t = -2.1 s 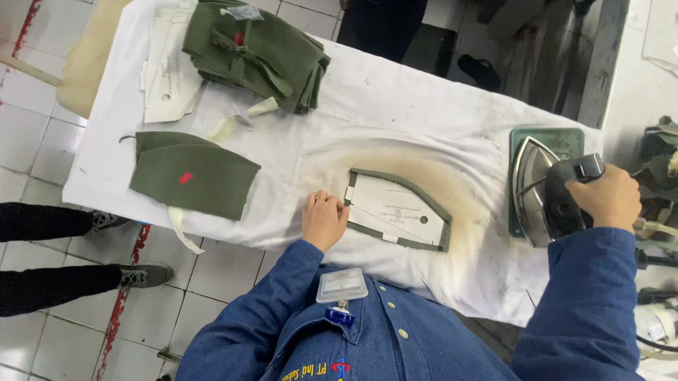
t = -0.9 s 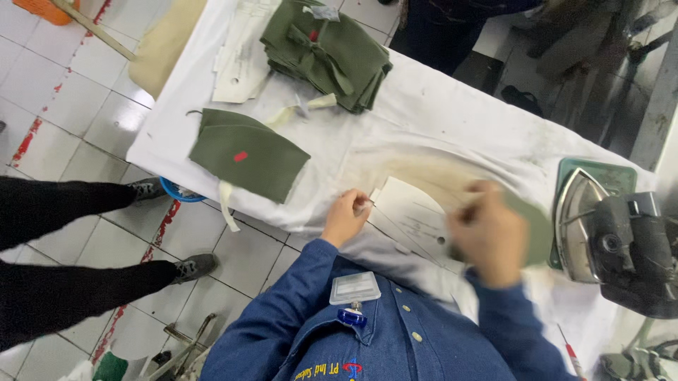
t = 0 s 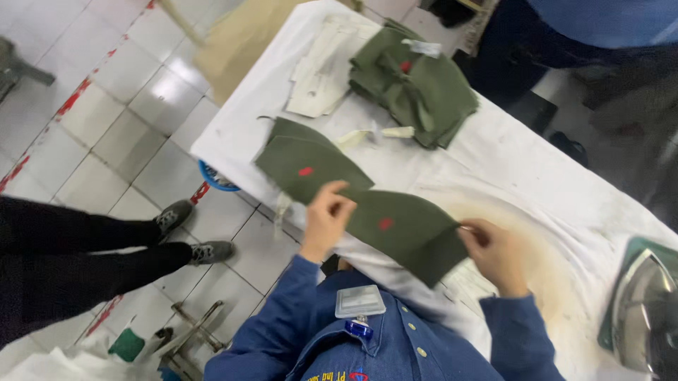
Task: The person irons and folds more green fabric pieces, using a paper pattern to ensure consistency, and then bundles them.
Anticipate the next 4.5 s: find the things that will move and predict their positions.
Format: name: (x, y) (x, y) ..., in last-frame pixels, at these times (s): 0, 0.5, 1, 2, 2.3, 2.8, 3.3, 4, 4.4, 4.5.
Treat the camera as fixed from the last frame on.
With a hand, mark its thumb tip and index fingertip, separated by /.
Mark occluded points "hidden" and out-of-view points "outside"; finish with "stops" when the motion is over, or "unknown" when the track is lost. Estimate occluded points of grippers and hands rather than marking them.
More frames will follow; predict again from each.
single green fabric piece: (403, 231) (315, 176) (309, 171) hidden hidden hidden hidden hidden hidden hidden
small stack of green fabric with red sticker: (307, 164) (307, 164) (307, 164) (332, 174) (412, 209) (445, 246) stops
cream fabric tie with label: (358, 138) (358, 138) (358, 138) (379, 150) (462, 190) (495, 226) (488, 216) stops
left hand: (353, 206)/(349, 206) (271, 155)/(261, 145) (260, 164)/(250, 179) (318, 190)/(319, 195) (393, 230)/(386, 236) (406, 293)/(396, 295) (386, 249)/(381, 244) (406, 221)/(402, 213) (408, 224)/(404, 220) (410, 225)/(405, 221)
right hand: (462, 236)/(462, 227) (364, 179)/(361, 172) (362, 161)/(368, 142) (388, 155)/(382, 159) (478, 189)/(472, 189) (514, 235)/(513, 222) (508, 237)/(522, 214) (504, 271)/(507, 264) (508, 267)/(509, 269) (508, 268)/(510, 270)

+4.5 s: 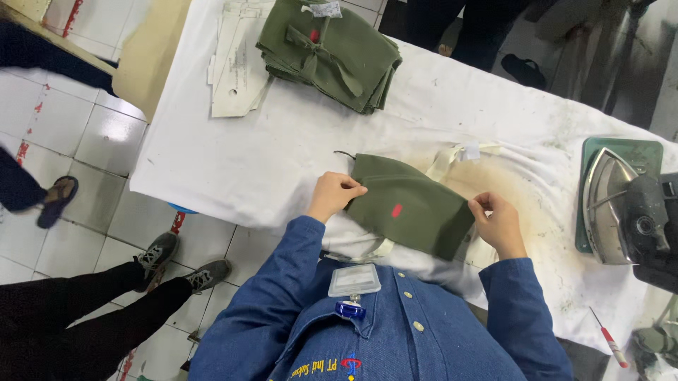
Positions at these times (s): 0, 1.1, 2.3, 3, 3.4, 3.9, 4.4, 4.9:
small stack of green fabric with red sticker: (409, 205) (428, 266) (405, 203) (401, 207) (405, 209) (423, 203) (426, 187) (426, 179)
cream fabric tie with label: (443, 162) (443, 162) (443, 162) (443, 162) (443, 162) (443, 162) (449, 139) (450, 132)
left hand: (365, 194)/(360, 191) (367, 270)/(383, 248) (353, 185)/(352, 171) (396, 174)/(392, 172) (396, 174)/(404, 165) (414, 171)/(417, 163) (407, 221)/(389, 213) (370, 249)/(367, 243)
right hand: (472, 207)/(476, 209) (489, 290)/(486, 285) (460, 203)/(456, 192) (448, 217)/(455, 209) (450, 222)/(458, 204) (488, 199)/(496, 183) (488, 120)/(473, 114) (484, 136)/(481, 106)

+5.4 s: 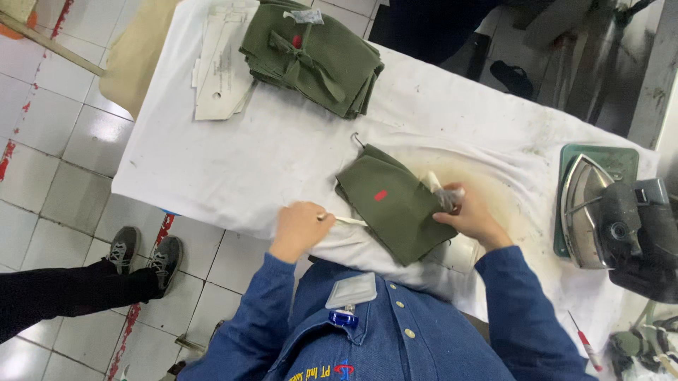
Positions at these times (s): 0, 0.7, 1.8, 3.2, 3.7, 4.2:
small stack of green fabric with red sticker: (394, 204) (395, 216) (394, 217) (383, 210) stops
cream fabric tie with label: (434, 188) (445, 177) (431, 191) (384, 214) (392, 209) (382, 211)
left hand: (334, 220)/(324, 235) (413, 196)/(414, 191) (420, 212)/(414, 206) (391, 220)/(384, 229) (386, 210)/(373, 223) (383, 218)/(371, 221)
right hand: (434, 216)/(444, 189) (491, 161)/(489, 153) (458, 185)/(451, 184) (393, 239)/(395, 225) (409, 223)/(408, 222) (390, 213)/(395, 224)

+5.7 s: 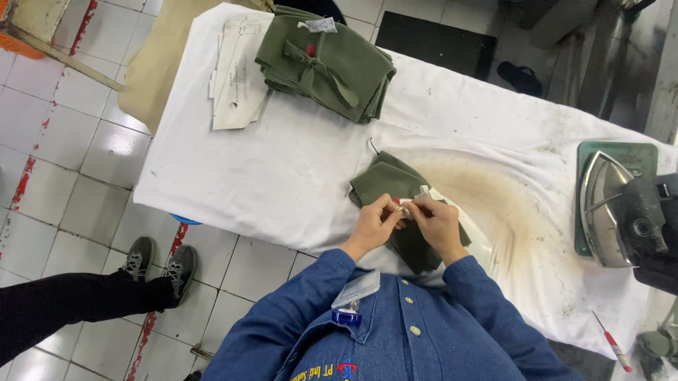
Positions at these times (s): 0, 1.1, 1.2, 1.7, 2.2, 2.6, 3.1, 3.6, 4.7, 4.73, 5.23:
small stack of green fabric with red sticker: (406, 210) (412, 212) (413, 210) (407, 214) (409, 212) (408, 211) (333, 65) (330, 64) (330, 66) (330, 66) (322, 68)
cream fabric tie with label: (405, 205) (402, 214) (402, 213) (401, 215) (402, 214) (395, 214) (321, 74) (321, 68) (321, 70) (321, 70) (322, 76)
left hand: (403, 216)/(401, 219) (390, 193)/(382, 194) (396, 196)/(378, 173) (388, 185)/(377, 169) (394, 175)/(379, 176) (370, 176)/(361, 174) (274, 22)/(274, 18) (286, 9)/(284, 18) (254, 44)/(228, 55) (270, 71)/(249, 69) (324, 60)/(297, 91)
right hand: (407, 209)/(412, 212) (414, 239)/(417, 235) (412, 250)/(426, 225) (439, 245)/(455, 238) (448, 250)/(464, 238) (448, 245)/(454, 239) (390, 96)/(401, 77) (384, 90)/(405, 73) (377, 27)/(376, 35) (370, 21)/(370, 32) (322, 32)/(349, 38)

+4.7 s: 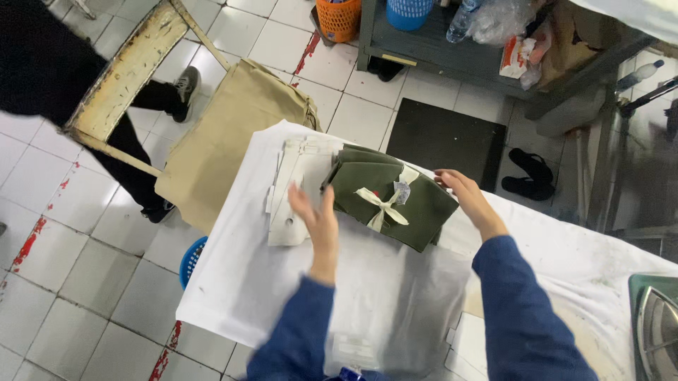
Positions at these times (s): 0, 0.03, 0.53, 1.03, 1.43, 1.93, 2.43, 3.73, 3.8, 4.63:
small stack of green fabric with red sticker: (391, 201) (391, 201) (383, 202) (423, 268) outside outside hidden hidden hidden hidden
cream fabric tie with label: (383, 206) (383, 206) (381, 207) (415, 270) outside outside hidden hidden hidden hidden
thick green bundle with green tie and red sticker: (366, 161) (366, 161) (363, 166) (426, 229) (516, 375) (513, 350) hidden hidden hidden hidden
left hand: (328, 190)/(294, 188) (337, 211)/(313, 200) (395, 208)/(354, 218) (417, 271)/(410, 256) outside outside/(565, 372) unknown
right hand: (442, 176)/(435, 174) (438, 173)/(430, 173) (388, 176)/(402, 167) (456, 280)/(471, 253) outside outside outside outside outside outside

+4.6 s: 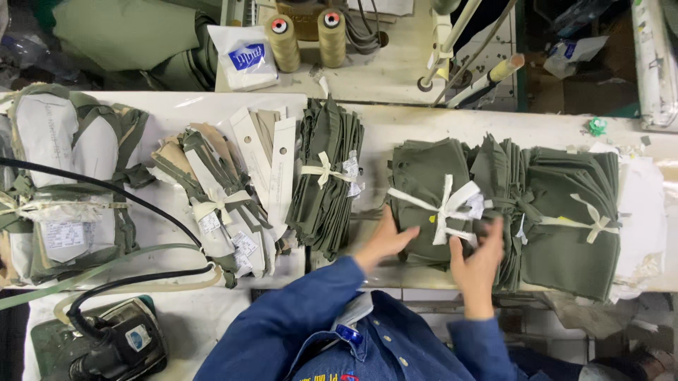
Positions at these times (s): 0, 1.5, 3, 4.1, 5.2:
green bundle with white tie and yellow sticker: (434, 203) (444, 193) (444, 193) hidden hidden
green fabric bundle with cream tie: (325, 178) (360, 198) (479, 207) hidden hidden
green fabric bundle with green tie: (503, 210) (518, 221) (518, 221) hidden hidden
left hand: (417, 234)/(389, 213) (353, 210)/(341, 196) (467, 225)/(441, 189) outside outside
right hand: (456, 244)/(494, 224) (356, 216)/(397, 194) (485, 220)/(535, 204) unknown

